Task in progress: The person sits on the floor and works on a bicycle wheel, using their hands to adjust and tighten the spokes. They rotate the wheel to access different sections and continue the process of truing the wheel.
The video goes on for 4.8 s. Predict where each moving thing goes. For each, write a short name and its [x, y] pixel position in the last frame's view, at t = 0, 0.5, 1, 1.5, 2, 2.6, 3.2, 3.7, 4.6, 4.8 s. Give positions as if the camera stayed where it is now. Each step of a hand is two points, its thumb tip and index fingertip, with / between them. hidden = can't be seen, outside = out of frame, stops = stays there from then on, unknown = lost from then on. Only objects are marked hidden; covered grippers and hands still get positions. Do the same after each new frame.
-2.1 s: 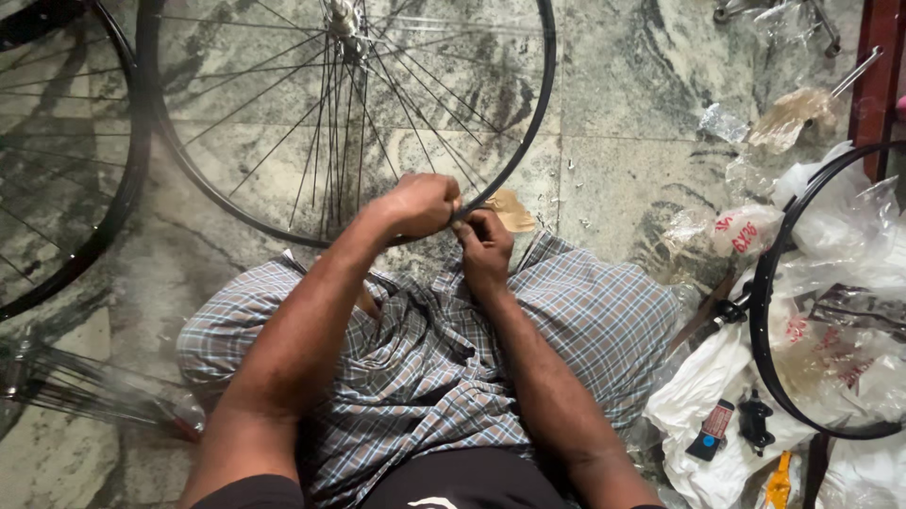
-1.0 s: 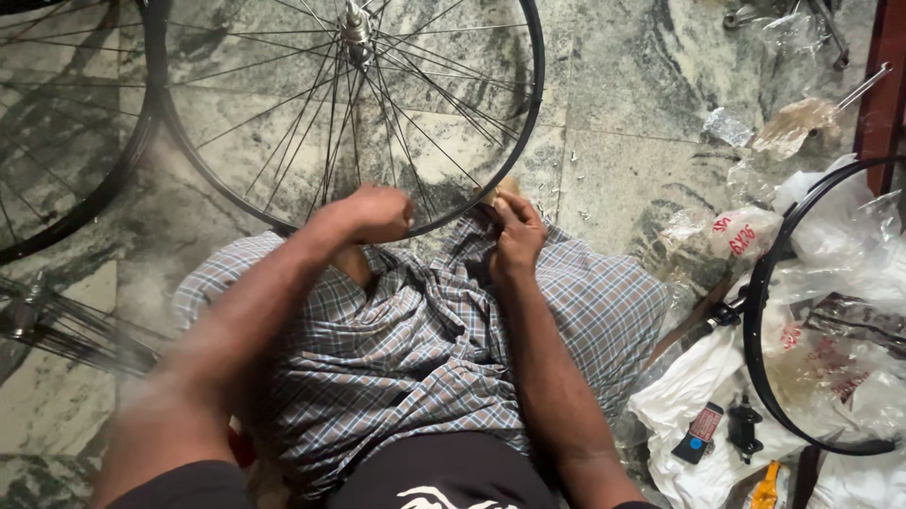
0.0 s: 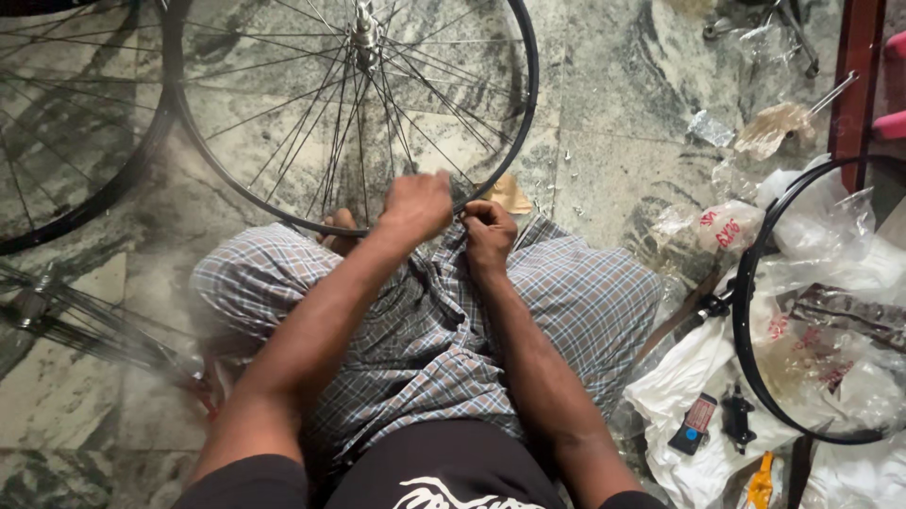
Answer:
partly laced bicycle wheel with black rim and silver hub: [360, 48] [358, 47] [361, 46] [362, 46] [364, 44] [365, 40] [364, 34] [366, 36] [375, 65] [392, 67]
left hand: [439, 194]/[436, 187] [458, 197]/[451, 191] [462, 194]/[454, 205] [466, 191]/[457, 196] [469, 188]/[464, 202] [467, 184]/[461, 189] [472, 179]/[459, 193] [474, 181]/[463, 192] [467, 208]/[466, 212] [462, 226]/[477, 219]
right hand: [467, 216]/[467, 208] [467, 214]/[467, 208] [464, 214]/[469, 209] [465, 212]/[475, 208] [472, 209]/[475, 208] [474, 201]/[477, 198] [477, 206]/[477, 202] [475, 207]/[476, 205] [475, 222]/[477, 222] [473, 231]/[477, 229]

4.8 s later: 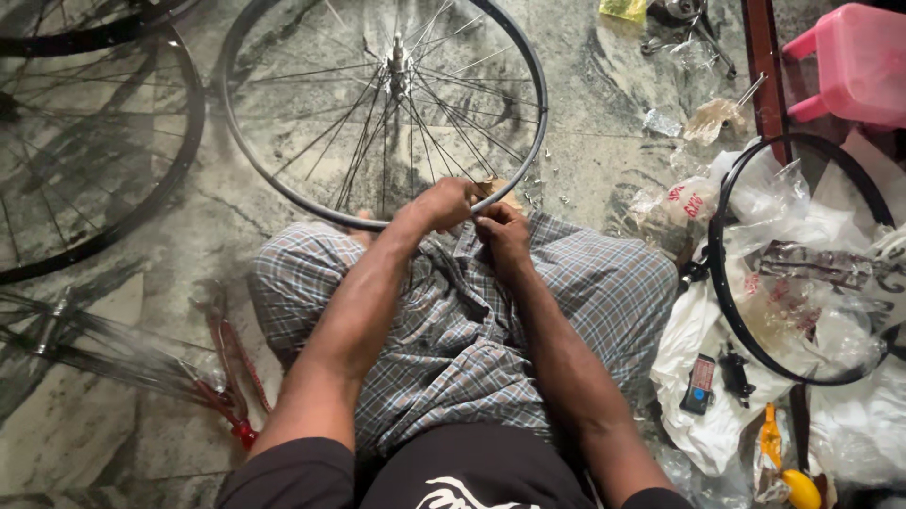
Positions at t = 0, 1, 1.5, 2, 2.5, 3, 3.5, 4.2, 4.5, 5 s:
partly laced bicycle wheel with black rim and silver hub: [392, 79] [396, 54] [387, 45] [385, 49] [386, 51] [383, 48] [387, 54] [379, 54] stops
left hand: [466, 210]/[478, 205] [453, 192]/[441, 208] [428, 124]/[417, 125] [422, 98]/[415, 97] [422, 90]/[413, 92] [430, 97]/[425, 99] [422, 98]/[433, 101] [457, 177]/[446, 169] [464, 174]/[452, 175] [467, 174]/[453, 168]
right hand: [476, 218]/[478, 215] [461, 209]/[462, 213] [459, 136]/[469, 134] [437, 98]/[447, 99] [465, 145]/[475, 152] [492, 111]/[507, 116] [520, 167]/[510, 156] [477, 209]/[476, 205] [471, 211]/[472, 204] [466, 201]/[472, 196]

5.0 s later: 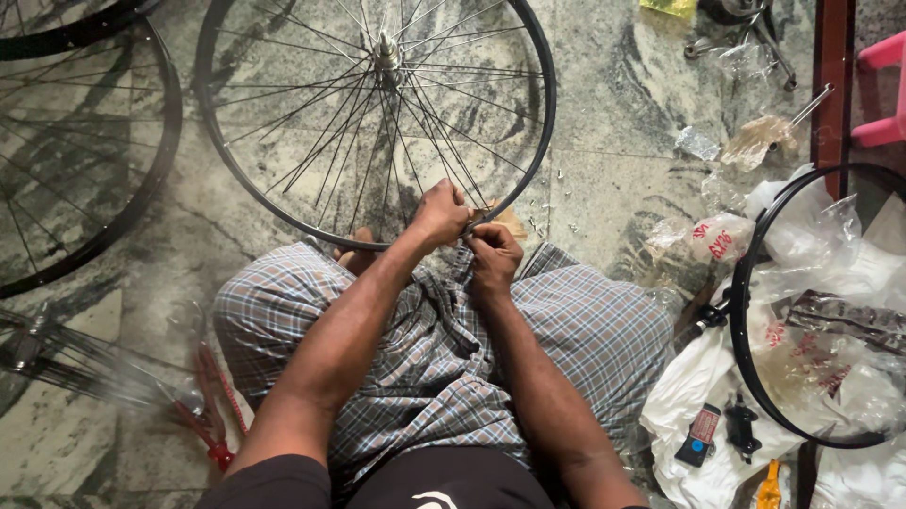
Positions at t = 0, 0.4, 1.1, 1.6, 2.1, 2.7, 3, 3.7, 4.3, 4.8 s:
partly laced bicycle wheel with black rim and silver hub: [382, 71] [384, 69] [378, 74] [379, 76] [379, 69] [378, 73] [378, 73] [363, 71] [360, 70] [352, 70]
left hand: [472, 208]/[457, 201] [472, 207]/[459, 204] [474, 212]/[457, 228] [473, 206]/[457, 222] [468, 224]/[469, 233] [472, 221]/[458, 232] [473, 219]/[455, 228] [461, 208]/[457, 201] stops
right hand: [469, 236]/[475, 231] [474, 232]/[483, 231] [477, 233]/[479, 230] [476, 234]/[475, 230] [475, 236]/[474, 232] [473, 239]/[472, 238] [469, 239]/[469, 239] [437, 244]/[439, 246] [505, 235]/[503, 222] [489, 214]/[482, 214]

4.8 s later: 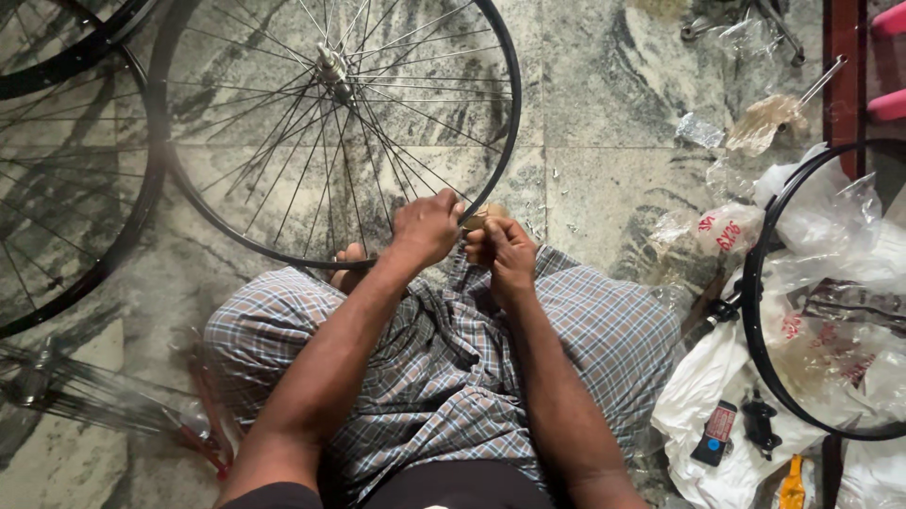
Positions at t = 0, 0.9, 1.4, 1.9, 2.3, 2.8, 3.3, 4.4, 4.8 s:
left hand: [463, 204]/[452, 209] [471, 207]/[465, 213] [470, 209]/[465, 218] [471, 212]/[461, 220] [471, 200]/[456, 211] [478, 208]/[471, 216] [474, 214]/[468, 223] [474, 204]/[462, 218] [475, 204]/[460, 221]
right hand: [492, 220]/[485, 221] [478, 228]/[480, 223] [475, 231]/[479, 228] [474, 230]/[477, 226] [475, 229]/[476, 227] [479, 228]/[479, 224] [478, 229]/[479, 225] stops

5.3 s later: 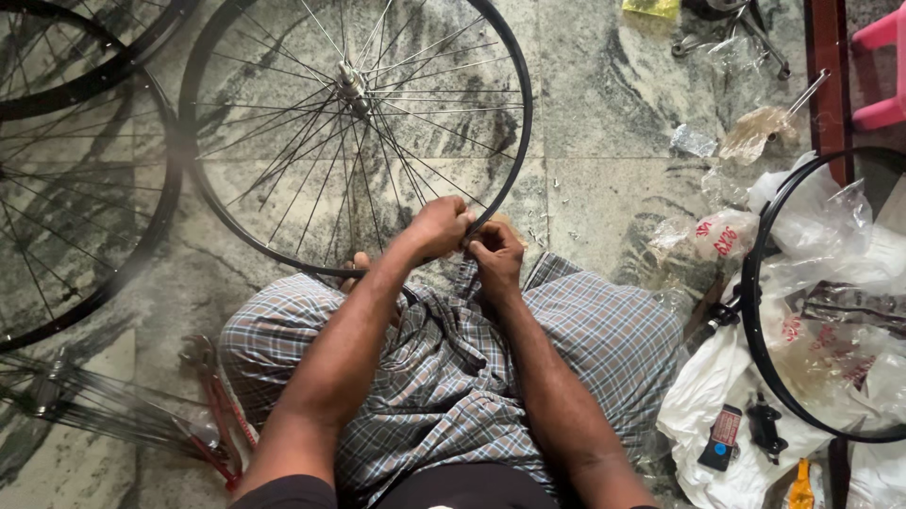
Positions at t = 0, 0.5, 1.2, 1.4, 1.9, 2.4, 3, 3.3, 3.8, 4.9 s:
left hand: [473, 216]/[466, 231] [423, 241]/[412, 243] [423, 149]/[416, 152] [416, 140]/[404, 145] [415, 155]/[416, 153] [455, 221]/[442, 216] [463, 218]/[448, 214] [462, 218]/[450, 212] [463, 216]/[451, 210] [474, 213]/[463, 207]
right hand: [473, 243]/[477, 231] [482, 237]/[488, 227] [475, 177]/[468, 161] [449, 205]/[450, 193] [541, 219]/[548, 209] [553, 235]/[558, 217] [529, 221]/[572, 198] [516, 192]/[557, 172] [521, 229]/[523, 197] [551, 213]/[553, 205]

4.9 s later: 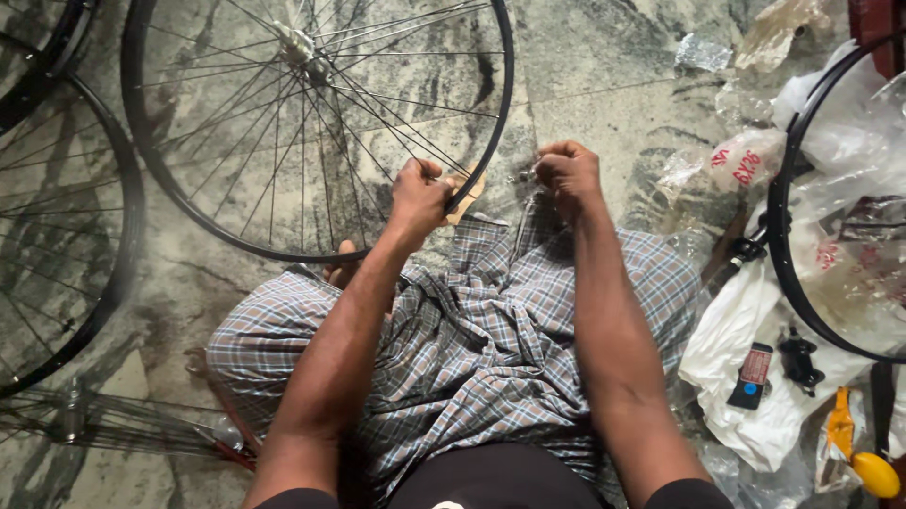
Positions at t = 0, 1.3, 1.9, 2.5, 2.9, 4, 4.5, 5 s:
partly laced bicycle wheel with black rim and silver hub: [311, 59] [304, 56] [298, 51] stops
left hand: [452, 179]/[440, 173] [448, 170]/[436, 168] [448, 171]/[435, 170] [445, 175]/[431, 175] [446, 173]/[432, 171] [445, 168]/[433, 168] [435, 182]/[425, 177] [454, 184]/[445, 195]
right hand: [542, 162]/[543, 153] [479, 194]/[481, 190] [458, 204]/[462, 201] [461, 204]/[466, 200] [465, 196]/[464, 191] [457, 199]/[460, 197] [454, 204]/[460, 200] [463, 203]/[460, 199]

